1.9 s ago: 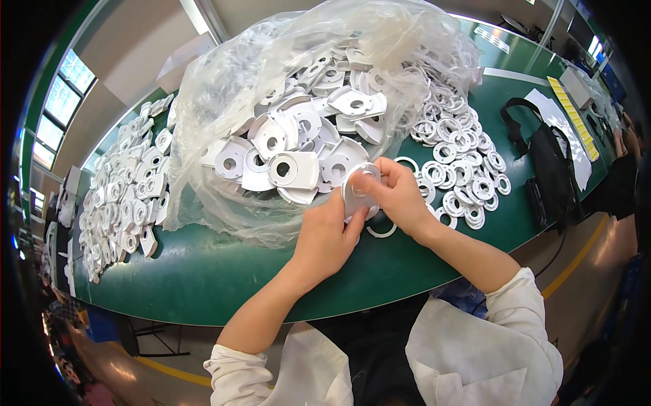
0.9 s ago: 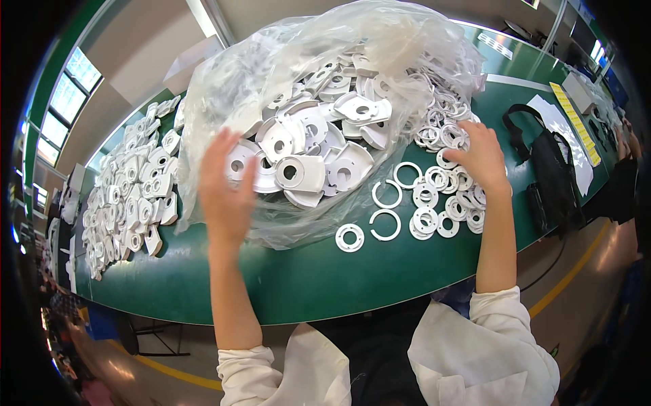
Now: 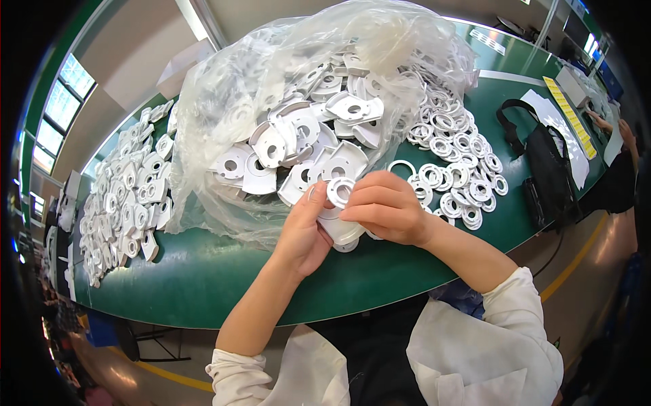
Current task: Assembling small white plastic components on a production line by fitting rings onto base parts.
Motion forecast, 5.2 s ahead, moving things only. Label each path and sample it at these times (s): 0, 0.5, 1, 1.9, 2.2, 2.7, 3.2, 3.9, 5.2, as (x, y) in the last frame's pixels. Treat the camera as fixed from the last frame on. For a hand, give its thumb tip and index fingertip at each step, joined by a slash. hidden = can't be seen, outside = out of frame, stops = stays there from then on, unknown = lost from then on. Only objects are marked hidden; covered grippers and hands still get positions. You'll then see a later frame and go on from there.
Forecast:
white plastic base plate: (340, 223) (306, 190) (332, 194) (351, 206) (354, 216) (356, 228) (356, 208) (344, 188) hidden
flat white plastic ring: (342, 192) (300, 175) (329, 183) (350, 192) (359, 203) (359, 215) (347, 208) (341, 177) hidden
thin white C-shaped ring: (379, 223) (379, 223) (358, 195) (351, 192) (359, 201) (359, 214) (347, 206) (341, 177) hidden
left hand: (320, 181)/(336, 182) (292, 172)/(312, 168) (339, 207)/(337, 176) (348, 202)/(355, 182) (357, 216)/(361, 193) (344, 205)/(341, 213) (328, 192)/(339, 199) (357, 206)/(334, 178) (145, 133)/(122, 123)
right hand: (353, 213)/(348, 211) (375, 186)/(372, 174) (366, 193)/(367, 190) (359, 181)/(367, 182) (357, 185)/(353, 187) (354, 195)/(354, 192) (359, 185)/(348, 183) (357, 173)/(352, 179) (383, 157)/(381, 141)

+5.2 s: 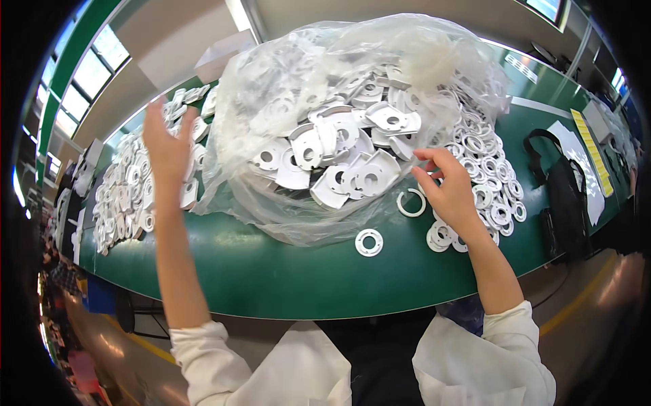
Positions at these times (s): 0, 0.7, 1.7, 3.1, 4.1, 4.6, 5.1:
white plastic base plate: (331, 188) (327, 180) (367, 193) (366, 191) (383, 205) (388, 207) (382, 205)
flat white plastic ring: hidden (445, 209) (366, 180) (366, 181) (386, 192) (390, 202) (385, 190)
thin white C-shaped ring: (411, 202) (411, 202) (411, 202) (402, 192) (387, 192) (390, 200) (385, 188)
left hand: (188, 110)/(165, 96) (364, 191)/(361, 176) (358, 174)/(375, 177) (388, 204)/(372, 178) (386, 207)/(389, 190) (387, 209)/(385, 198) (375, 191)/(376, 196)
right hand: (417, 171)/(418, 155) (445, 206)/(444, 194) (385, 215)/(384, 191) (411, 187)/(408, 181) (395, 186)/(400, 192) (399, 192)/(394, 191) (401, 179)/(391, 174)

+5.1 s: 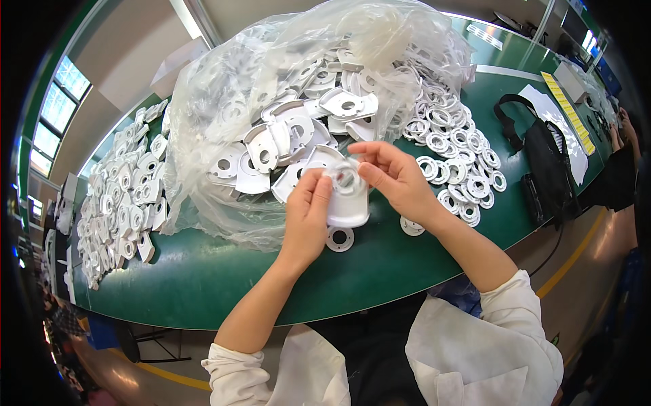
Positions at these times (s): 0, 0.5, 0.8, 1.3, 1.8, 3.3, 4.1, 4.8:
white plastic base plate: (347, 196) (357, 199) (357, 209) (358, 184) (345, 188) hidden hidden hidden
flat white plastic ring: (346, 181) (350, 198) (346, 208) (354, 175) (344, 175) hidden hidden hidden
flat white plastic ring: hidden hidden hidden hidden hidden (352, 184) (326, 184) (337, 184)
thin white C-shaped ring: (346, 178) (350, 196) (346, 206) (354, 174) (343, 174) hidden hidden hidden
thin white C-shaped ring: (398, 164) (398, 164) (398, 164) hidden hidden hidden (404, 144) (340, 183)
left hand: (336, 183)/(338, 188) (339, 185)/(340, 198) (340, 187)/(326, 201) (359, 203)/(340, 175) (340, 203)/(333, 184) (290, 173)/(337, 169) (328, 187)/(336, 176) (332, 210)/(341, 180)
right hand: (360, 166)/(350, 162) (358, 182)/(351, 178) (354, 194)/(353, 191) (362, 163)/(364, 168) (359, 169)/(351, 168) (358, 204)/(354, 163) (413, 147)/(417, 146) (371, 193)/(361, 189)

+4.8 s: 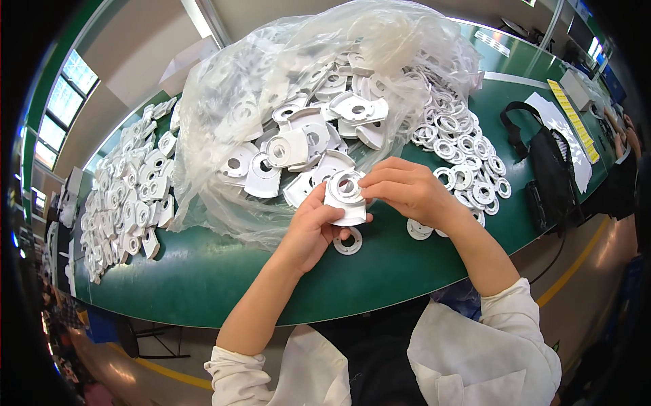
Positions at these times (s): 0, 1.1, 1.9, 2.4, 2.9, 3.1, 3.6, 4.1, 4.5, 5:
white plastic base plate: (346, 198) (353, 211) (360, 189) (366, 210) (362, 204) (362, 192) (358, 193) (140, 123) hidden hidden
flat white plastic ring: (346, 187) (357, 198) (351, 178) (360, 210) (354, 197) (355, 183) (354, 180) hidden hidden hidden
thin white C-shaped ring: (348, 186) (356, 195) (351, 177) (360, 207) (354, 195) (356, 182) (356, 178) hidden hidden hidden
left hand: (340, 212)/(349, 183) (357, 210)/(361, 188) (345, 193)/(346, 183) (346, 201)/(343, 212) (341, 190)/(339, 186) (365, 209)/(346, 181) (354, 213)/(340, 186) (142, 121)/(140, 126) (96, 154)/(85, 168) (342, 232)/(346, 202)
right hand: (379, 196)/(370, 192) (372, 188)/(361, 170) (376, 165)/(362, 170) (365, 191)/(362, 188) (364, 180)/(362, 182) (370, 169)/(368, 174) (369, 183)/(369, 177) (382, 170)/(381, 165) (382, 170)/(383, 166) (415, 152)/(415, 140)

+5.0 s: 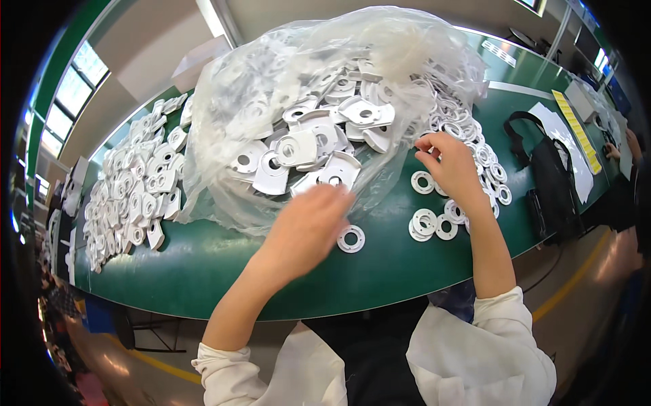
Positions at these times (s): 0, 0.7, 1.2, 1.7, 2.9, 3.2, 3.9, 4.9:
white plastic base plate: (340, 173) (312, 196) (350, 212) (337, 200) (328, 175) (332, 187) (334, 186) (364, 212)
flat white plastic ring: hidden (411, 155) (360, 201) (333, 186) (324, 164) (329, 176) (331, 175) (369, 199)
thin white C-shaped ring: hidden hidden hidden hidden (391, 184) (391, 184) (384, 185) (371, 197)
left hand: (347, 230)/(352, 200) (313, 173)/(303, 170) (340, 184)/(351, 186) (332, 176)/(343, 183) (306, 159)/(331, 156) (313, 170)/(339, 168) (314, 169)/(340, 165) (363, 222)/(368, 186)
right hand: (420, 157)/(420, 145) (410, 175)/(410, 149) (361, 222)/(358, 190) (421, 119)/(433, 102) (419, 150)/(410, 126) (399, 208)/(394, 184) (378, 196)/(393, 186) (366, 189)/(363, 183)

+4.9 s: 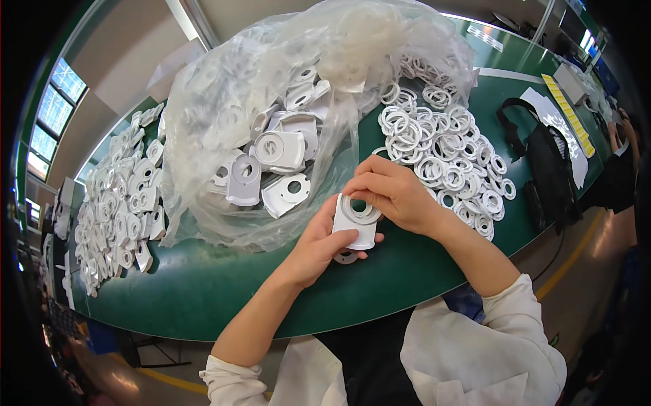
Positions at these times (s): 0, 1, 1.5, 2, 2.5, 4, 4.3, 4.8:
white plastic base plate: (355, 221) (354, 232) (357, 202) (356, 224) (354, 210) hidden hidden hidden
flat white plastic ring: (359, 206) (357, 220) (348, 195) (347, 222) (348, 201) hidden hidden hidden
thin white C-shaped ring: (361, 206) (358, 219) (347, 193) (347, 219) (348, 199) hidden hidden hidden
left hand: (355, 233)/(357, 192) (345, 214)/(341, 218) (340, 205)/(347, 199) (336, 204)/(329, 217) (364, 221)/(344, 194) (66, 172)/(72, 173) (249, 195)/(252, 174) (300, 209)/(288, 181)
right hand: (356, 198)/(352, 192) (355, 206)/(353, 204) (358, 181)/(345, 179) (351, 204)/(345, 202) (353, 186)/(354, 187) (369, 177)/(365, 171) (383, 168)/(380, 158) (359, 248)/(347, 225)

